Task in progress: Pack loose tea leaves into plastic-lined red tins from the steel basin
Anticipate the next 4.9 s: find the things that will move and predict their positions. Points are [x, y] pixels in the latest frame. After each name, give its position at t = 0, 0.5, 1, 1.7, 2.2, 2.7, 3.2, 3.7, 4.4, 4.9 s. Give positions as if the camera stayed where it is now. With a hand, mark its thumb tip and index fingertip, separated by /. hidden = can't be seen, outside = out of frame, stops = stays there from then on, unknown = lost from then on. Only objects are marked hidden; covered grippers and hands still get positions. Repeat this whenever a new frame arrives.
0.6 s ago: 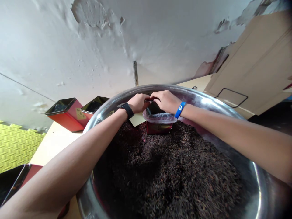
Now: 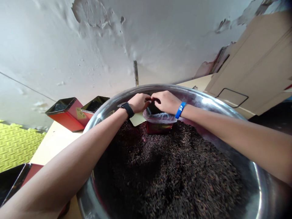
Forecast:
right hand: [156, 102]/[152, 102] [155, 100]/[152, 101] [156, 102]/[152, 102] [156, 102]/[150, 104] [156, 102]/[151, 103] [156, 102]/[151, 104] [154, 102]/[153, 103] [147, 104]/[145, 107] [133, 178]/[132, 149] [133, 209]/[128, 167]

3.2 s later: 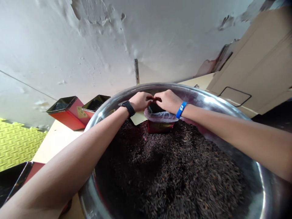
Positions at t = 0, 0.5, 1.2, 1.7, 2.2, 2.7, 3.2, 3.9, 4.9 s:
handful of dark tea leaves: hidden hidden hidden hidden [137, 179] [138, 128] [154, 98] [156, 102] [156, 103]
right hand: [156, 101]/[154, 102] [148, 103]/[147, 106] [135, 177]/[133, 148] [135, 207]/[129, 166] [132, 196]/[136, 174] [131, 137]/[132, 127] [150, 102]/[151, 95] [155, 106]/[155, 101] [153, 108]/[154, 104]

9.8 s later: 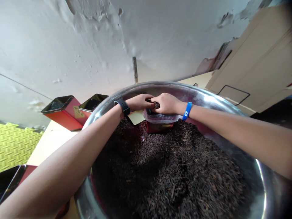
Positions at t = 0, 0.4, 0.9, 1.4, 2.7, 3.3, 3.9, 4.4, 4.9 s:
left hand: [154, 106]/[156, 104] [155, 104]/[156, 104] [154, 106]/[156, 104] [153, 105]/[156, 104] [145, 102]/[154, 100] [146, 102]/[154, 101] stops
right hand: [154, 109]/[154, 106] [157, 106]/[149, 104] [153, 110]/[154, 108] [154, 108]/[151, 106] [141, 123]/[131, 124] [141, 174]/[133, 147] [136, 177]/[131, 148] [135, 188]/[127, 156] [136, 198]/[123, 165]

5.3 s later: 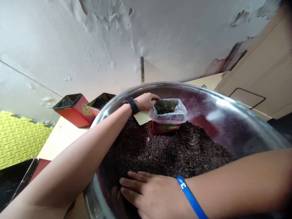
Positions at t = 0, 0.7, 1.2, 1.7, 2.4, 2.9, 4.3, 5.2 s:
right hand: outside/[119, 191] [141, 206]/[125, 184] [145, 161]/[136, 156] [144, 148]/[140, 130] [139, 153]/[136, 147] [136, 148]/[134, 158] [144, 185]/[129, 170] [141, 173]/[135, 157]

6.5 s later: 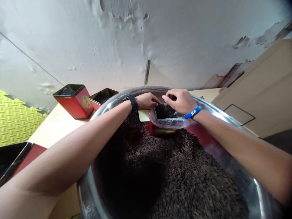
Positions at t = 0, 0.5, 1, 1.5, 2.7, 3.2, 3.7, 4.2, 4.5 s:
right hand: [164, 97]/[166, 101] [171, 89]/[169, 96] [164, 96]/[169, 99] [160, 107]/[171, 107] [153, 179]/[134, 159] [149, 146]/[143, 139] [154, 114]/[152, 113] [155, 149]/[151, 144] [147, 153]/[146, 152]

